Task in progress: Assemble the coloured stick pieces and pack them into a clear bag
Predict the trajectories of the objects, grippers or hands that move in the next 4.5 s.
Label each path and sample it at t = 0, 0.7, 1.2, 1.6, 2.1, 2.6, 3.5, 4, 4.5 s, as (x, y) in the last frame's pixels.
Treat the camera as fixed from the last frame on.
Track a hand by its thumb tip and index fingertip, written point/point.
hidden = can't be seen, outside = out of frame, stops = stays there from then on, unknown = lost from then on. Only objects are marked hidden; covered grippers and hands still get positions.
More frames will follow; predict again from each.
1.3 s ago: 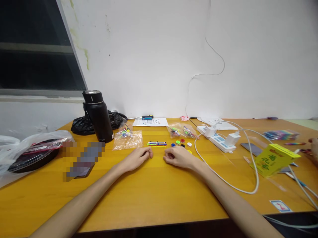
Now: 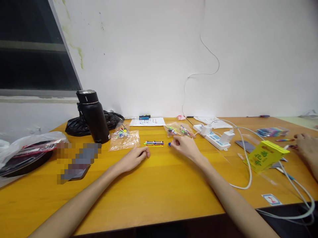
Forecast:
black plastic disc: hidden hidden (162, 143) (152, 150) (149, 145) (150, 147) (150, 148) (148, 144) (149, 143)
black plastic stick: (156, 141) (156, 141) (156, 141) (156, 141) (156, 140) (158, 141) (157, 135) (155, 135) (150, 141)
left hand: (146, 152)/(149, 158) (146, 152)/(149, 158) (152, 154)/(154, 151) (153, 151)/(153, 150) (149, 145)/(149, 146) (150, 146)/(152, 146) (150, 146)/(152, 143) (147, 144)/(150, 141) (148, 147)/(150, 140)
right hand: (174, 143)/(176, 146) (178, 145)/(179, 145) (164, 145)/(161, 144) (161, 144)/(159, 145) (166, 144)/(164, 143) (166, 143)/(166, 144) (164, 139)/(166, 141) (160, 142)/(159, 140) (157, 147)/(157, 146)

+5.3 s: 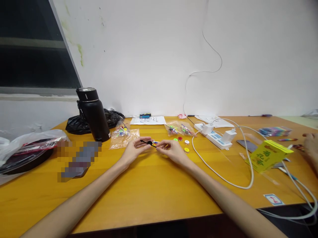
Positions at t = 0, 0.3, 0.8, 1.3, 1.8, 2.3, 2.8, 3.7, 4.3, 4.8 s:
black plastic disc: (150, 143) (149, 143) (149, 144) (148, 139) (141, 139) hidden hidden (111, 160) stops
black plastic stick: (149, 143) (148, 143) (148, 143) (148, 141) (141, 141) (110, 163) stops
blue plastic disc: hidden hidden hidden (172, 143) (172, 143) (172, 143) (164, 145) (150, 148) stops
left hand: (151, 146)/(151, 139) (150, 146)/(150, 138) (150, 144)/(149, 140) (147, 141)/(148, 138) (144, 139)/(142, 137) (114, 160)/(113, 159) (116, 156)/(113, 156) (154, 151)/(153, 147) stops
right hand: (157, 149)/(155, 148) (155, 151)/(154, 151) (155, 151)/(154, 151) (151, 158)/(149, 160) (155, 155)/(153, 156) (153, 158)/(152, 159) (166, 144)/(163, 145) (166, 145)/(160, 143) (166, 144)/(165, 145) (169, 142)/(168, 143)

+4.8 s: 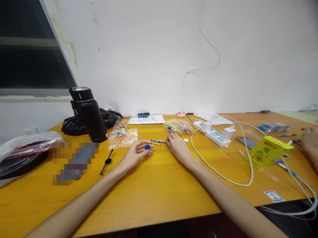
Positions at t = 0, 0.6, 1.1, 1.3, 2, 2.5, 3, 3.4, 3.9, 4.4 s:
blue plastic disc: (148, 147) (147, 142) (147, 143) (148, 143) (148, 144) (147, 145) (151, 151) (146, 143) (148, 144) (129, 147)
blue plastic stick: (158, 141) (157, 130) (146, 143) (146, 143) (146, 145) (146, 145) (151, 152) (146, 144) (148, 146) (129, 149)
left hand: (152, 149)/(150, 144) (149, 145)/(149, 140) (150, 148)/(150, 139) (151, 149)/(150, 140) (150, 147)/(150, 141) (150, 148)/(151, 143) (155, 154)/(155, 149) (149, 144)/(148, 141) (150, 147)/(147, 143) (132, 148)/(131, 146)
right hand: (167, 140)/(167, 142) (162, 137)/(161, 135) (155, 148)/(154, 147) (155, 148)/(155, 147) (155, 150)/(153, 149) (154, 151)/(151, 151) (156, 145)/(155, 146) (152, 150)/(153, 150) (148, 158)/(150, 159) (148, 159)/(147, 161)

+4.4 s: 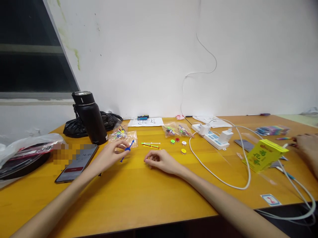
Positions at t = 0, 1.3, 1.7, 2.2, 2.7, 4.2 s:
blue plastic disc: (128, 149) (119, 157) stops
blue plastic stick: (127, 151) (119, 157) stops
green plastic disc: (172, 141) (169, 143) (149, 154) stops
left hand: (130, 150)/(130, 148) (150, 148)/(151, 150) (153, 154)/(153, 151) (152, 152)/(151, 150) stops
right hand: (146, 161)/(145, 163) (167, 145)/(166, 143) (151, 156)/(149, 151) (163, 144)/(162, 146) (164, 146)/(163, 146) (158, 150)/(158, 150)

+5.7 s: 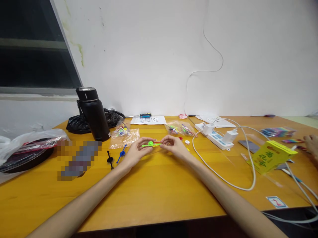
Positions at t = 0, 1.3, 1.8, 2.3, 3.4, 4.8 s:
green plastic disc: (151, 143) (149, 143) (150, 144) (148, 141) (104, 159) (105, 160)
green plastic stick: (151, 144) (149, 144) (149, 144) (149, 144) (104, 160) (105, 161)
yellow plastic disc: (188, 149) (188, 149) (188, 149) (188, 149) (188, 149) (159, 152)
left hand: (154, 148)/(155, 142) (152, 146)/(152, 139) (153, 146)/(154, 140) (151, 144)/(149, 138) (107, 158)/(103, 150) (160, 156)/(159, 149)
right hand: (160, 146)/(161, 143) (159, 146)/(158, 146) (159, 146)/(158, 146) (155, 153)/(154, 153) (165, 146)/(162, 146) (156, 155)/(156, 151)

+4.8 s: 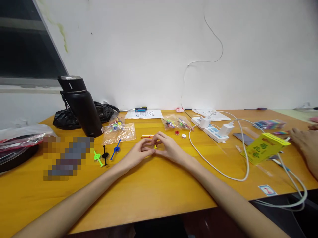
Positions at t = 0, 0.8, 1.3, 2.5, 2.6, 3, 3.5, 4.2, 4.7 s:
yellow plastic disc: (155, 147) (142, 133) (142, 133) (147, 135) (147, 135) (149, 138) stops
yellow plastic stick: hidden (150, 141) (150, 140) (156, 135) (155, 135) (149, 138) stops
left hand: (156, 151)/(156, 143) (143, 135)/(141, 130) (143, 133)/(144, 129) (148, 137)/(149, 131) (148, 137)/(149, 130) (152, 142)/(154, 132) (149, 140)/(155, 133) (153, 144)/(156, 134) (151, 141)/(153, 132)
right hand: (152, 150)/(153, 146) (154, 145)/(155, 144) (155, 142)/(156, 143) (158, 134)/(158, 134) (157, 135)/(157, 134) (155, 138)/(154, 138) (154, 141)/(153, 142) (154, 141)/(153, 141) (154, 140)/(153, 137)

